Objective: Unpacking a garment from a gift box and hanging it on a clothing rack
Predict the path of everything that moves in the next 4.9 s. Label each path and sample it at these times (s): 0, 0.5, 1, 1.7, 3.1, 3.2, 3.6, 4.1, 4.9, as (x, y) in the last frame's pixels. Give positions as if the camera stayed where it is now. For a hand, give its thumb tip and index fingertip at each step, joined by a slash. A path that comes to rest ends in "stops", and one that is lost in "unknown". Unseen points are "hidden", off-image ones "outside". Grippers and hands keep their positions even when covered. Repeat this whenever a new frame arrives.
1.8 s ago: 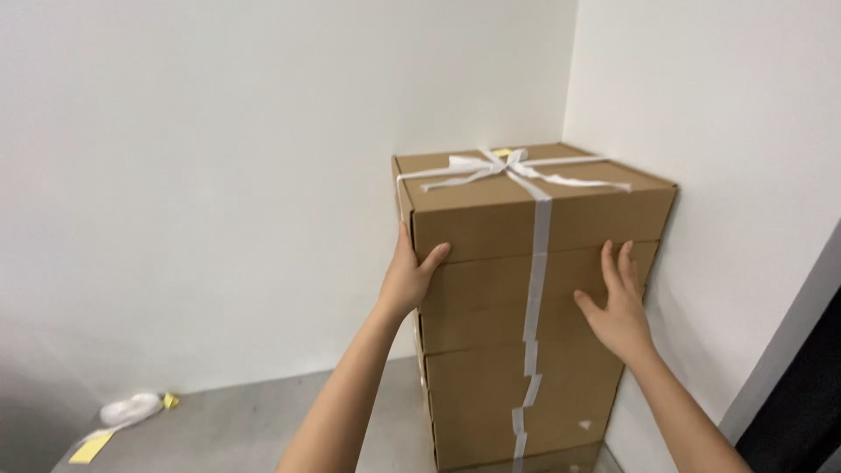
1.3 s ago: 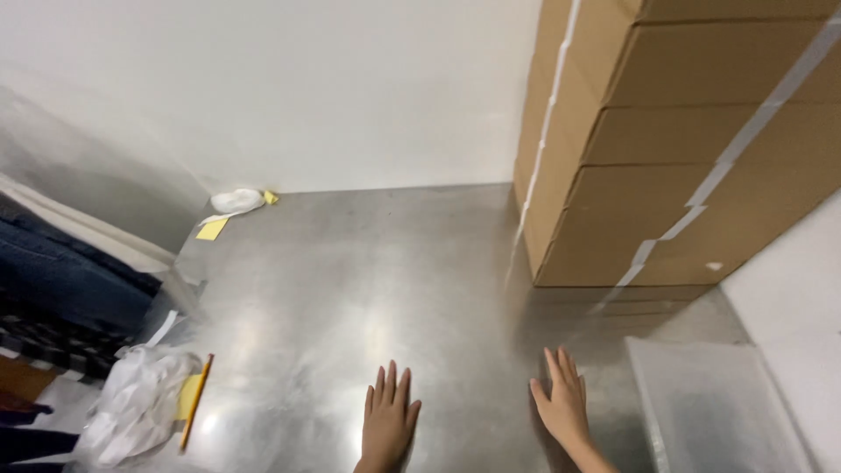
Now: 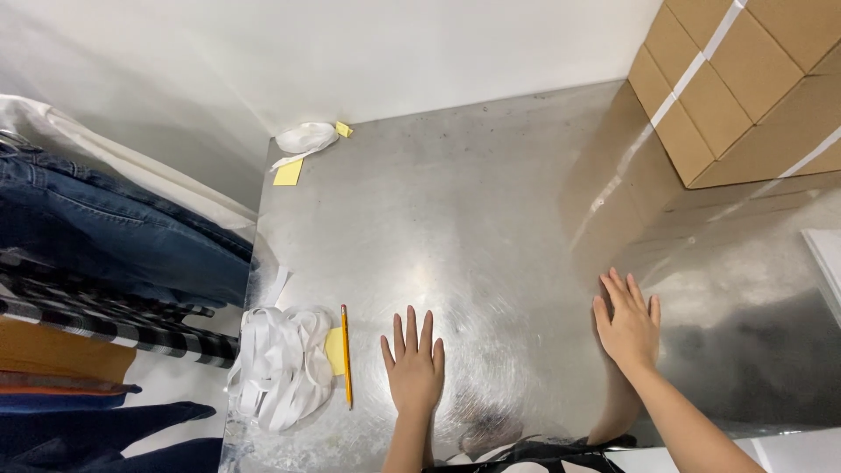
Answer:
brown cardboard gift box: outside outside outside outside outside outside outside (521, 196) (533, 267)
white gift ribbon: outside outside outside outside outside outside outside (504, 180) (531, 261)
small yellow handwritten note: outside outside outside outside outside outside outside (485, 118) (509, 196)
left hand: (440, 342)/(430, 312) (439, 341)/(429, 310) (488, 322)/(475, 293) outside outside outside outside (500, 333)/(462, 307) (451, 331)/(435, 312)
right hand: (597, 299)/(602, 277) (596, 300)/(603, 274) (592, 319)/(595, 288) outside outside outside outside (649, 163)/(629, 172) (605, 211)/(594, 199)

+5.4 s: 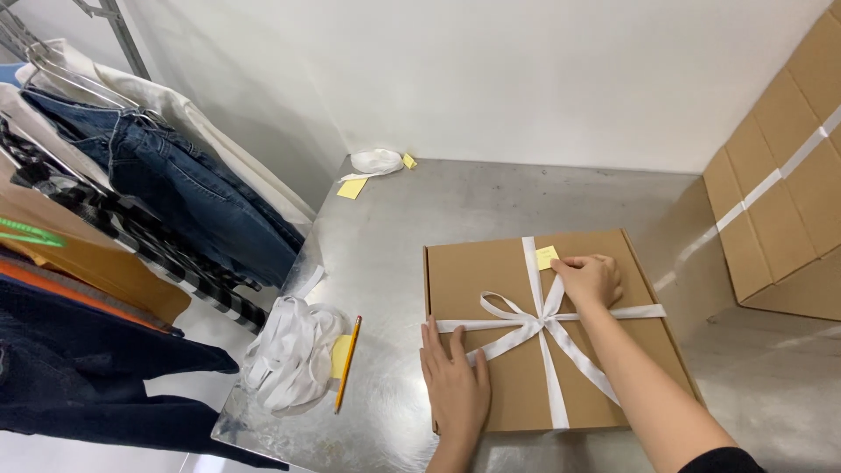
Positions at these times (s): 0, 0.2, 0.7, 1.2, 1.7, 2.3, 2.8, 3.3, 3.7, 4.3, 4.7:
small yellow handwritten note: (545, 258) (546, 259) (558, 284) (543, 334) (534, 338) (538, 350) (531, 344) (545, 351) (542, 344) (542, 341) (550, 342)
left hand: (475, 352)/(460, 329) (488, 358)/(475, 333) (483, 352)/(488, 333) (530, 347)/(536, 321) (518, 342)/(527, 328) (532, 358)/(537, 344) (526, 364)/(528, 320) (534, 371)/(536, 347) (535, 363)/(535, 346) (538, 361)/(539, 350) (538, 356)/(540, 330)
right hand: (554, 261)/(560, 264) (553, 264)/(559, 265) (572, 297)/(578, 290) (561, 339)/(561, 321) (553, 344)/(554, 318) (565, 364)/(565, 351) (561, 345)/(548, 343) (568, 346)/(556, 343) (571, 352)/(573, 339) (557, 358)/(548, 359) (565, 355)/(563, 348)

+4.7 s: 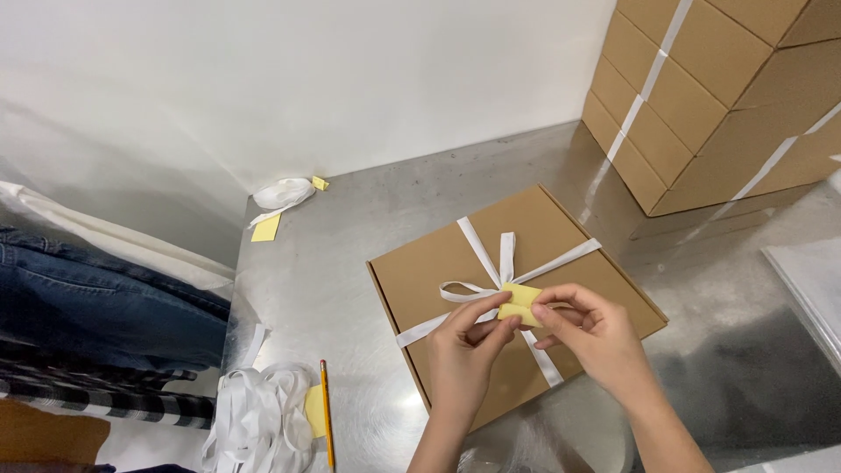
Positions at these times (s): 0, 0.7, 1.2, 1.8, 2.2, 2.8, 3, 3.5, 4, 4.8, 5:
small yellow handwritten note: (520, 305) (524, 300) (527, 303) (522, 305) (523, 308) (462, 329) (420, 353) (383, 407) (309, 408) (318, 394) (321, 393)
left hand: (515, 323)/(508, 297) (512, 311)/(514, 303) (517, 309)/(501, 284) (514, 307)/(506, 289) (513, 308)/(500, 296) (440, 334)/(433, 323) (404, 363)/(396, 352) (372, 413)/(363, 404) (307, 427)/(292, 417) (304, 397)/(301, 385) (307, 393)/(306, 392)
right hand: (538, 312)/(533, 306) (535, 304)/(527, 294) (525, 311)/(526, 311) (527, 312)/(513, 306) (521, 311)/(512, 309) (472, 327)/(463, 330) (427, 350)/(423, 339) (382, 389)/(375, 374) (394, 379)/(385, 375) stops

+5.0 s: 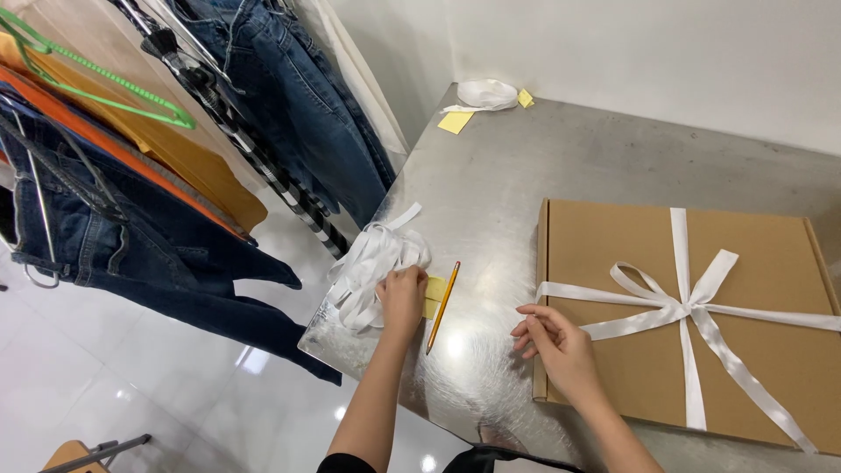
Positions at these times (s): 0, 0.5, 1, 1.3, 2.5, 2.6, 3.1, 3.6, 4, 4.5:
left hand: (425, 280)/(424, 279) (421, 280)/(422, 276) (424, 287)/(425, 283) (426, 286)/(424, 283) (427, 287)/(424, 277) (432, 293)/(434, 284) (441, 311)/(447, 281) (425, 304)/(429, 264) (618, 330)/(624, 316) (656, 332)/(644, 330)
right hand: (529, 320)/(517, 315) (530, 319)/(517, 313) (529, 316)/(516, 312) (529, 318)/(516, 312) (531, 319)/(518, 314) (531, 319)/(518, 315) (529, 320)/(516, 316) (636, 305)/(616, 300) (710, 333)/(721, 331) (722, 337)/(726, 341)

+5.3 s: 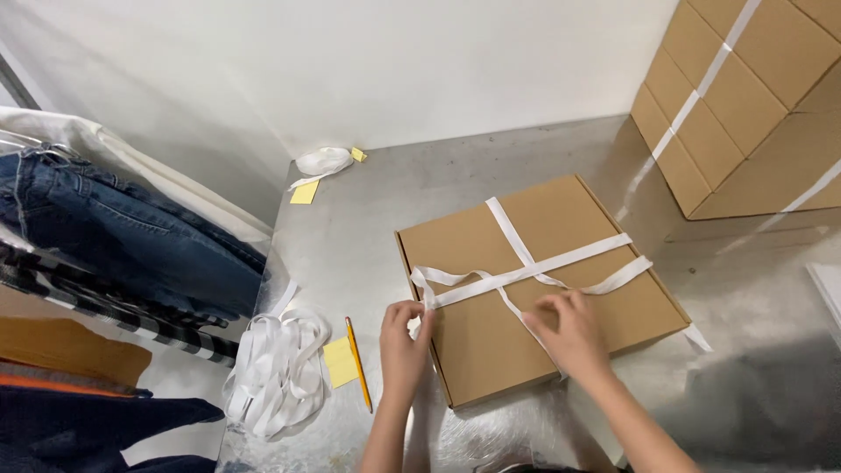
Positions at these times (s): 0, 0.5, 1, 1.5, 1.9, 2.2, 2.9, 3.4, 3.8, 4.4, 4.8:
white gift ribbon: (506, 279) (514, 293) (572, 322) (611, 401) (630, 424) (631, 412) (545, 266) (546, 259) (550, 262) (524, 275) (527, 277)
left hand: (429, 312)/(429, 317) (469, 395)/(459, 379) outside outside outside outside (521, 286)/(518, 276) (540, 250)/(549, 256) (549, 253)/(548, 259) (346, 176)/(349, 179) (340, 237)/(316, 242)
right hand: (526, 316)/(537, 310) (553, 401)/(549, 379) outside outside outside outside (595, 319)/(596, 294) (558, 288)/(558, 271) (557, 273)/(556, 268) (585, 275)/(581, 263) (584, 277)/(577, 271)

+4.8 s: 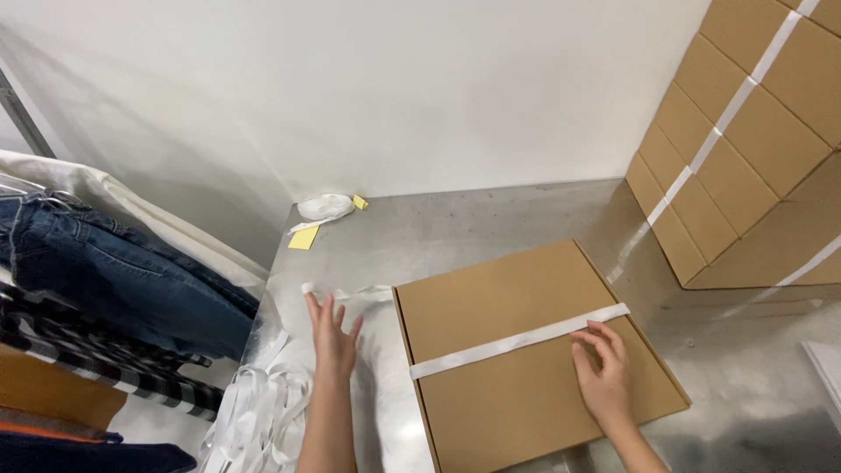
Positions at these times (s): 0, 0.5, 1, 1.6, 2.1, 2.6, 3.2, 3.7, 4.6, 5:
brown cardboard gift box: (532, 351) (529, 357) (572, 366) (626, 411) (674, 434) (630, 343) (565, 303) (555, 310) stops
white gift ribbon: (519, 342) (523, 339) (560, 340) (609, 348) (512, 365) (410, 399) (453, 411) (466, 450) outside outside
left hand: (331, 294)/(306, 295) (426, 384)/(411, 373) (487, 410)/(432, 410) (612, 379)/(584, 341) (504, 319)/(506, 331) (364, 379)/(369, 395) (461, 422)/(457, 427) outside/(461, 463) outside unknown
right hand: (576, 346)/(569, 339) (653, 368)/(666, 374) (661, 387)/(671, 388) (758, 430)/(776, 406) outside/(804, 427) (752, 346)/(735, 340) (619, 355)/(615, 364) (615, 448)/(612, 430) outside unknown

